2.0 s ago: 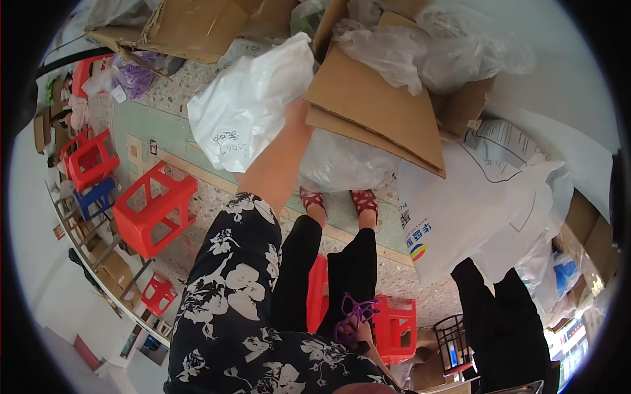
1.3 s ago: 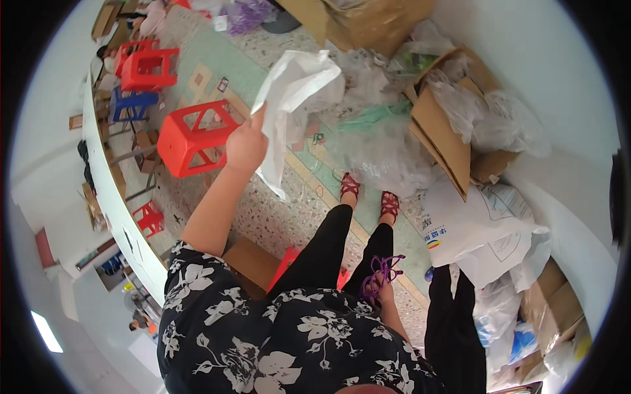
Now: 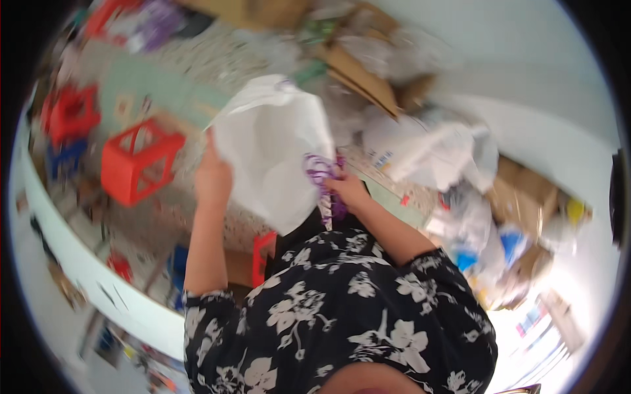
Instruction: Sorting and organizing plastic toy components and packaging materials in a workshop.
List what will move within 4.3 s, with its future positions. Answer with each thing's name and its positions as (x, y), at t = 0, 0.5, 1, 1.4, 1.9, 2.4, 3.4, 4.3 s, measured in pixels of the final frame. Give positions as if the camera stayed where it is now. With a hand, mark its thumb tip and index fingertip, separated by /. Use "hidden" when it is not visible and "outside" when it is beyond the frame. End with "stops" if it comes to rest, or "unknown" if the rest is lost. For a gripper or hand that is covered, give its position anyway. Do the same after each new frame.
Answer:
white woven sack with handwriting: (274, 148) (260, 96) (250, 61) (245, 55) (253, 36) (248, 57) (201, 73) (193, 68)
bunch of purple plastic straps: (326, 181) (384, 169) (435, 150) (412, 157) (412, 157) (412, 157) hidden hidden
large clear plastic bag: (340, 113) (340, 113) (340, 113) (340, 113) (340, 113) (340, 113) (340, 113) (286, 140)
left hand: (220, 164)/(210, 129) (217, 105)/(209, 69) (217, 84)/(194, 62) (203, 63)/(177, 47) (214, 30)/(189, 25) (193, 68)/(180, 71) (213, 137)/(201, 123) (291, 205)/(267, 181)
right hand: (326, 182)/(325, 182) (398, 178)/(399, 174) (443, 156)/(441, 158) (413, 177)/(411, 179) (367, 236)/(367, 236) (351, 252)/(349, 252) (338, 161)/(340, 160) (305, 159)/(307, 162)

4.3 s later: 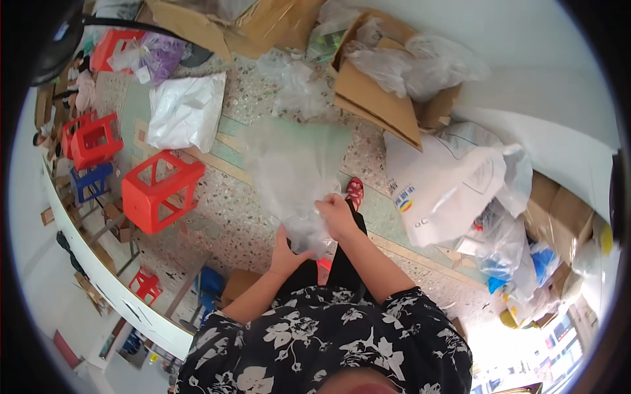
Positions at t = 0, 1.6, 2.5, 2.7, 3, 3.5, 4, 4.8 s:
large clear plastic bag: (296, 182) (420, 345) (418, 312) (415, 333) (413, 367) stops
small bunch of a few green straps: hidden (289, 392) (289, 392) (289, 392) (289, 392) (289, 392) (289, 392) (360, 374)
left hand: (306, 248)/(280, 224) (442, 367)/(439, 363) (436, 320)/(441, 315) (423, 340)/(429, 335) (393, 382)/(394, 381) outside (395, 389)/(395, 389) outside
right hand: (318, 202)/(321, 204) (406, 362)/(407, 359) (359, 388)/(358, 387) outside (360, 391)/(356, 393) (359, 391)/(357, 393) outside/(361, 393) (368, 388)/(369, 389)

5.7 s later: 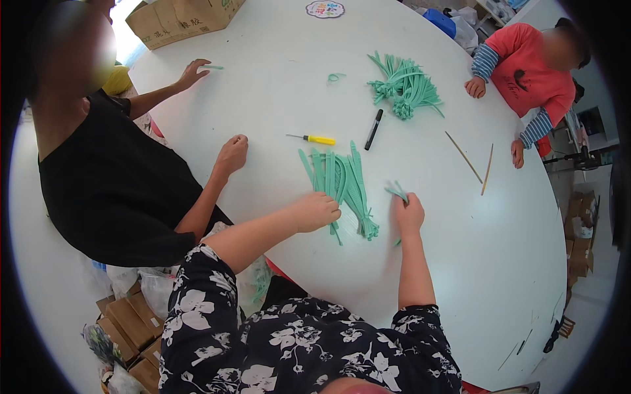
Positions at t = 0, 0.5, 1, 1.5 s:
small bunch of a few green straps: (402, 202) (390, 206) (395, 210) (399, 199)
left hand: (326, 218)/(333, 215) (326, 95)/(327, 85) (326, 94)/(327, 92) (295, 129)/(296, 127)

